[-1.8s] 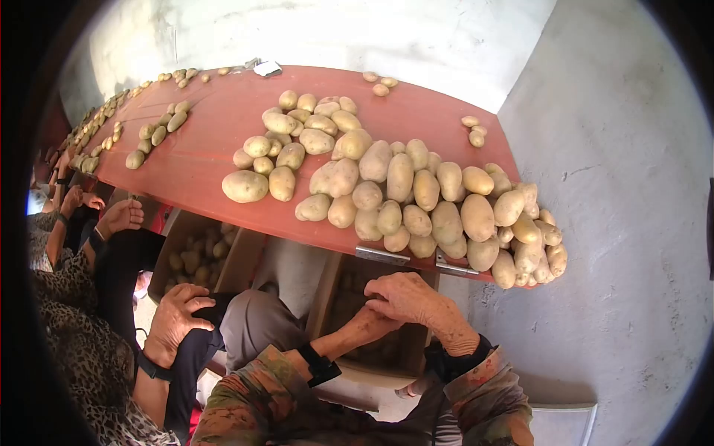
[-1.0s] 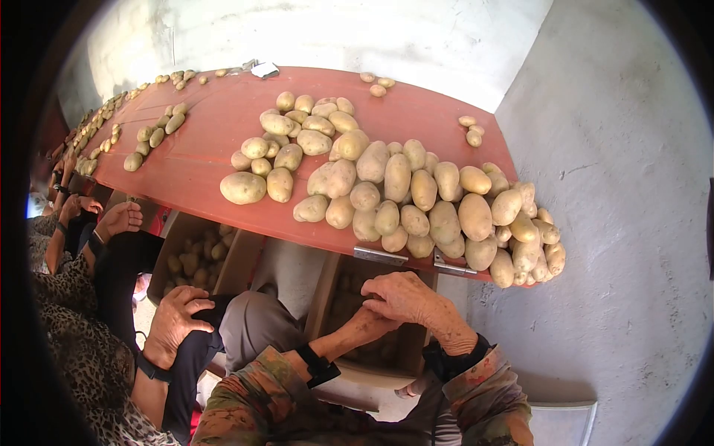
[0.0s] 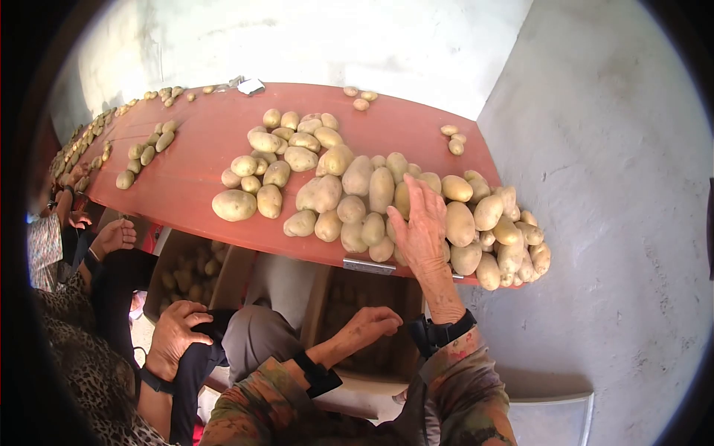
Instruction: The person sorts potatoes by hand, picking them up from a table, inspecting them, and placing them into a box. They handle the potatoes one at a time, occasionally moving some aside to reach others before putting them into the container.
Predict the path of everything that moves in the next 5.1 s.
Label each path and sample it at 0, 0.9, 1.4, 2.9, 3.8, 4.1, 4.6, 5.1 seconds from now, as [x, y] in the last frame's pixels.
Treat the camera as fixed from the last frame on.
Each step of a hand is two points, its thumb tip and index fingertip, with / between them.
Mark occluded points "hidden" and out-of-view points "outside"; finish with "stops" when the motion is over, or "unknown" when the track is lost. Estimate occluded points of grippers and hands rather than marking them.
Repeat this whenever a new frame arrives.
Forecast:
long pale potato: [382, 190] [378, 187] [404, 200] hidden hidden hidden hidden hidden
tan oval potato: [403, 198] hidden hidden [406, 197] [404, 203] [403, 213] [342, 368] hidden
left hand: [397, 324]/[401, 324] [388, 321]/[392, 323] [374, 297]/[385, 306] [371, 303]/[379, 306] [370, 305]/[377, 308] [358, 331]/[367, 333] [330, 352]/[352, 358] [350, 365]/[350, 363]
right hand: [392, 211]/[410, 177] [377, 201]/[376, 176] [419, 190]/[423, 162] [380, 216]/[396, 197] [406, 211]/[409, 192] [418, 219]/[416, 196] [371, 342]/[356, 310] [391, 340]/[383, 313]

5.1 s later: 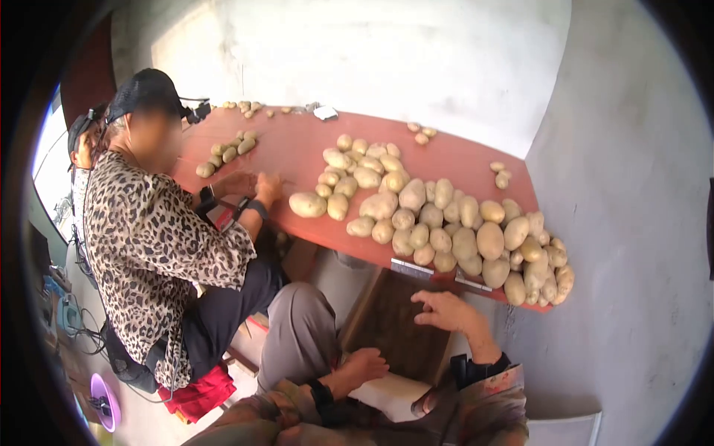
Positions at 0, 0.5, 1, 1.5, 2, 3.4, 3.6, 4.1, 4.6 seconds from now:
left hand: [379, 350]/[379, 352] [370, 347]/[371, 346] [372, 344]/[376, 344] [373, 344]/[378, 345] [374, 346]/[380, 346] [366, 270]/[375, 267] [366, 216]/[373, 214] [371, 233]/[379, 232] [369, 232]/[377, 231]
right hand: [418, 321]/[416, 300] [423, 310]/[423, 292] [420, 306]/[420, 288] [415, 307]/[415, 290] [408, 308]/[407, 290] [402, 306]/[403, 297] [402, 310]/[401, 297] [390, 298]/[389, 284] [390, 211]/[394, 195]

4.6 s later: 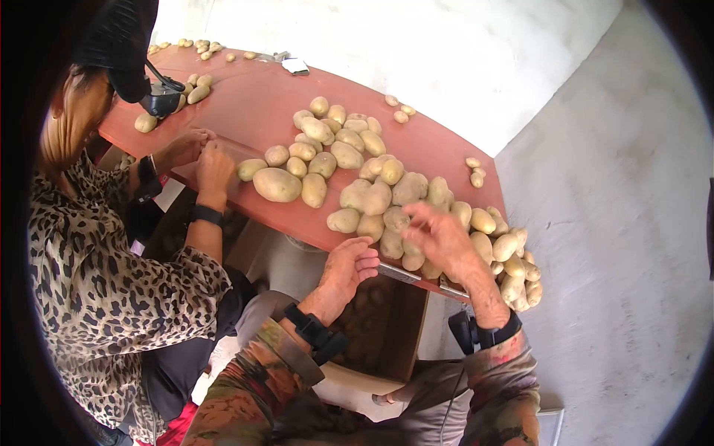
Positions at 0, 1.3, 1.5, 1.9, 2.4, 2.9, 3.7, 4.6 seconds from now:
yellow oval potato: [392, 171] [400, 163] [386, 201] [367, 275] hidden hidden hidden hidden
oblong tan potato: [373, 167] [373, 167] [373, 167] [373, 167] [373, 167] [372, 166] [397, 170] [401, 289]
left hand: [362, 242]/[369, 240] [359, 232]/[368, 234] [337, 219]/[360, 224] [378, 244]/[380, 250] [399, 291]/[392, 279] [402, 288]/[394, 283] [404, 265]/[406, 279] [415, 289]/[404, 291]
right hand: [406, 234]/[409, 210] [400, 168]/[406, 153] [388, 214]/[389, 193] [383, 245]/[388, 225] [397, 174]/[400, 158] [377, 163]/[371, 161] [397, 196]/[391, 161] [437, 223]/[440, 205]

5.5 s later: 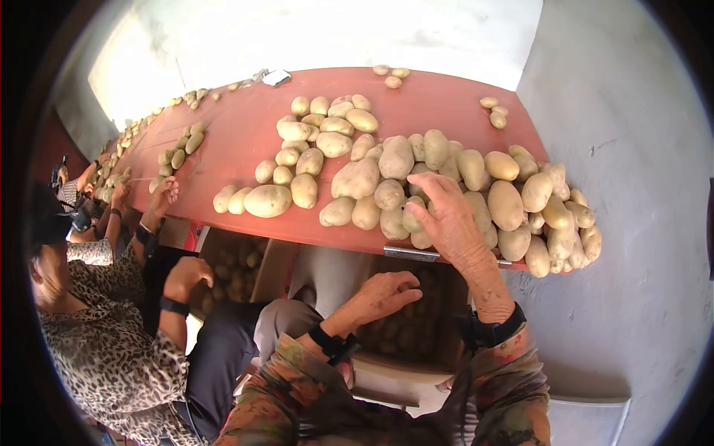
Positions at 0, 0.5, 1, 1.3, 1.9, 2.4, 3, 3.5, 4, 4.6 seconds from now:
pinkish oval potato: [363, 177] [363, 177] [366, 174] [367, 165] [348, 275] [377, 333] hidden hidden hidden hidden
round brownish potato: [389, 195] [389, 195] [389, 195] [389, 195] [389, 195] [389, 195] [389, 195] [389, 195] [394, 198] [345, 233]
left hand: [418, 295]/[414, 284] [370, 234]/[376, 227] [376, 178]/[365, 149] [380, 180]/[375, 152] [343, 242]/[360, 247] [386, 319]/[383, 309] [401, 296]/[395, 280] [380, 233]/[380, 219] [388, 218]/[407, 191] [345, 220]/[353, 216]
right hand: [414, 206]/[416, 179] [429, 231]/[431, 205] [444, 250]/[446, 230] [448, 247]/[449, 235] [436, 246]/[438, 233] [448, 257]/[453, 255] [445, 255]/[447, 249] [457, 245]/[462, 245] [449, 254]/[454, 255] [436, 249]/[441, 252]

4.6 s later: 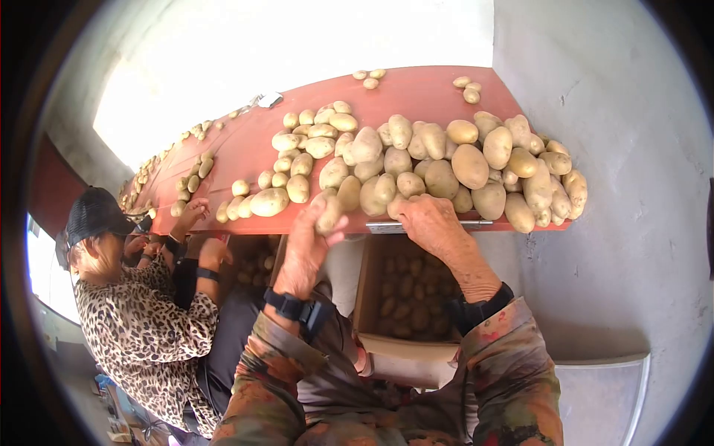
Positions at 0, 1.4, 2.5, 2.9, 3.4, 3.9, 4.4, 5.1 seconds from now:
large pinkish potato: [366, 145] [366, 145] [366, 145] [366, 145] [366, 145] [361, 143] [367, 147] [347, 214]
left hand: [319, 199]/[330, 198] [359, 280]/[360, 270] [332, 196]/[338, 190] [337, 205]/[343, 200] [323, 201]/[330, 196] [328, 201]/[334, 196] [330, 200]/[337, 196] [325, 195]/[355, 193]
right hand: [403, 213]/[409, 215] [410, 249]/[416, 244] [396, 243]/[404, 235] [392, 209]/[387, 191] [342, 158]/[341, 125] [352, 159]/[353, 132] [358, 167]/[354, 136] [330, 237]/[321, 194]

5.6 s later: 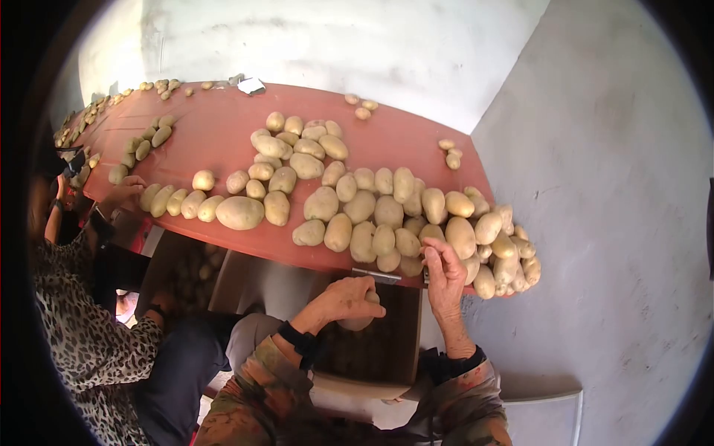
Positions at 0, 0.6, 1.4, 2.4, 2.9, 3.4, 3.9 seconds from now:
small pale potato: [346, 187] [346, 187] [346, 187] [347, 187] [332, 195] [348, 285] hidden
left hand: [382, 312]/[367, 299] [382, 288]/[380, 293] [348, 241]/[356, 246] [336, 235]/[343, 238] [305, 220]/[325, 221] [364, 259]/[367, 271] [387, 294]/[382, 297]
right hand: [430, 249]/[427, 240] [416, 259]/[418, 249] [380, 231]/[386, 195] [348, 194]/[341, 185] [331, 208]/[331, 181] [379, 254]/[385, 230] [414, 237]/[421, 218]

